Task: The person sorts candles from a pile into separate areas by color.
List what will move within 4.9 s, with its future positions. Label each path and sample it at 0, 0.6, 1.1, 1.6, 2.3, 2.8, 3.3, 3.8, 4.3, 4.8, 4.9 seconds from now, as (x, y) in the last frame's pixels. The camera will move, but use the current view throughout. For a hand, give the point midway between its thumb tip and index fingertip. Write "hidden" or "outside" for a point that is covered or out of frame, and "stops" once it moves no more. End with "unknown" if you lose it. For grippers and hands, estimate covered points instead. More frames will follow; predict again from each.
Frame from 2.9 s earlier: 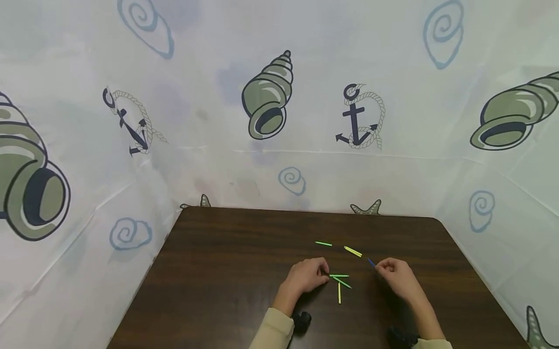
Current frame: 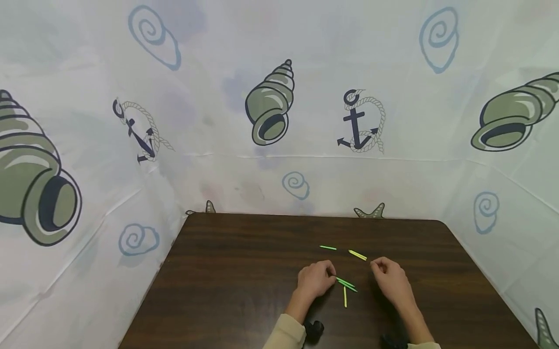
green candle: (345, 282) (343, 279) (339, 279) (327, 277) (325, 277) (324, 277) (328, 272) (333, 263) (334, 256) (331, 249) (330, 248)
left hand: (328, 276) (325, 276) (322, 277) (314, 276) (312, 276) (311, 275) (313, 275) (328, 280) (336, 283) stops
right hand: (363, 263) (348, 264) (332, 270) (321, 275) (319, 277) (320, 279) (324, 274) (328, 264) (330, 256) (327, 250) (326, 249)

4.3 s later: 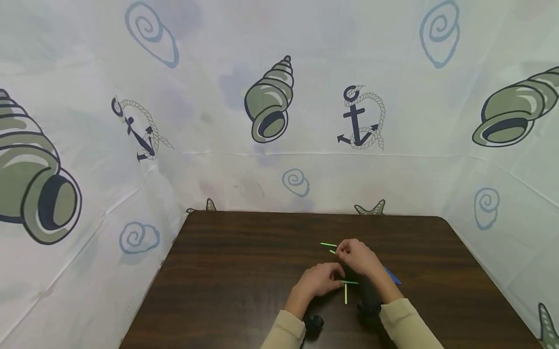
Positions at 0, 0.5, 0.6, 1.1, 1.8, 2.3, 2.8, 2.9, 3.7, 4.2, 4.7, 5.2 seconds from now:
green candle: (335, 253) (332, 246) (331, 245) stops
green candle: (349, 282) (349, 283) (349, 283) (346, 282) (340, 281) (339, 281) (336, 280) (336, 280) (329, 276) (327, 275) (327, 277) (330, 268)
left hand: (336, 280) (335, 281) (334, 282) (332, 281) (324, 279) (324, 279) (321, 278) (321, 278) (314, 275) (314, 274) (313, 273) (323, 287)
right hand: (330, 254) (328, 247) (327, 246) (324, 240) (321, 240) (321, 240) (318, 238) (317, 240) (319, 270) (322, 273) stops

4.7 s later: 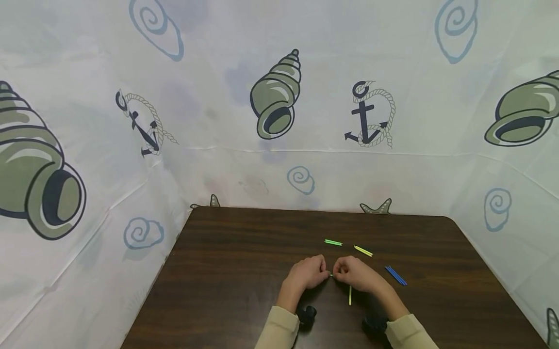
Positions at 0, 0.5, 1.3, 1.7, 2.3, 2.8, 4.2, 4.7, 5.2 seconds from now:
green candle: (332, 276) (335, 268) (340, 255) (337, 244) (335, 240) stops
yellow candle: (350, 295) (350, 295) (350, 292) (349, 285) (344, 283) (340, 281) (338, 278) (329, 274) (327, 274)
left hand: (318, 273) (328, 286) (343, 293) (338, 289) (330, 285) (325, 282) (322, 277) (313, 274) (314, 273)
right hand: (327, 275) (327, 273) (336, 256) (333, 248) (332, 242) (330, 239) (326, 262) (324, 275) (323, 273)

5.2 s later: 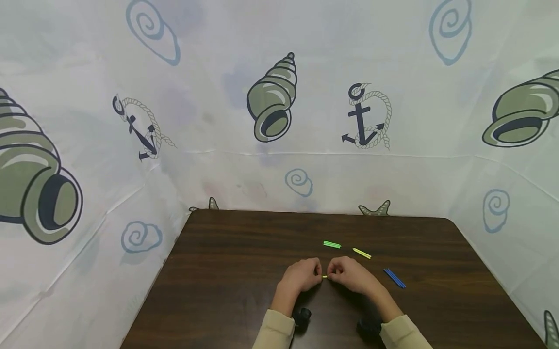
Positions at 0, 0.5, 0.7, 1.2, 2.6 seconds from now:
yellow candle: (325, 276) (325, 277) (329, 269) (344, 260) (364, 251)
right hand: (321, 276) (323, 276) (326, 271) (341, 261) (359, 250)

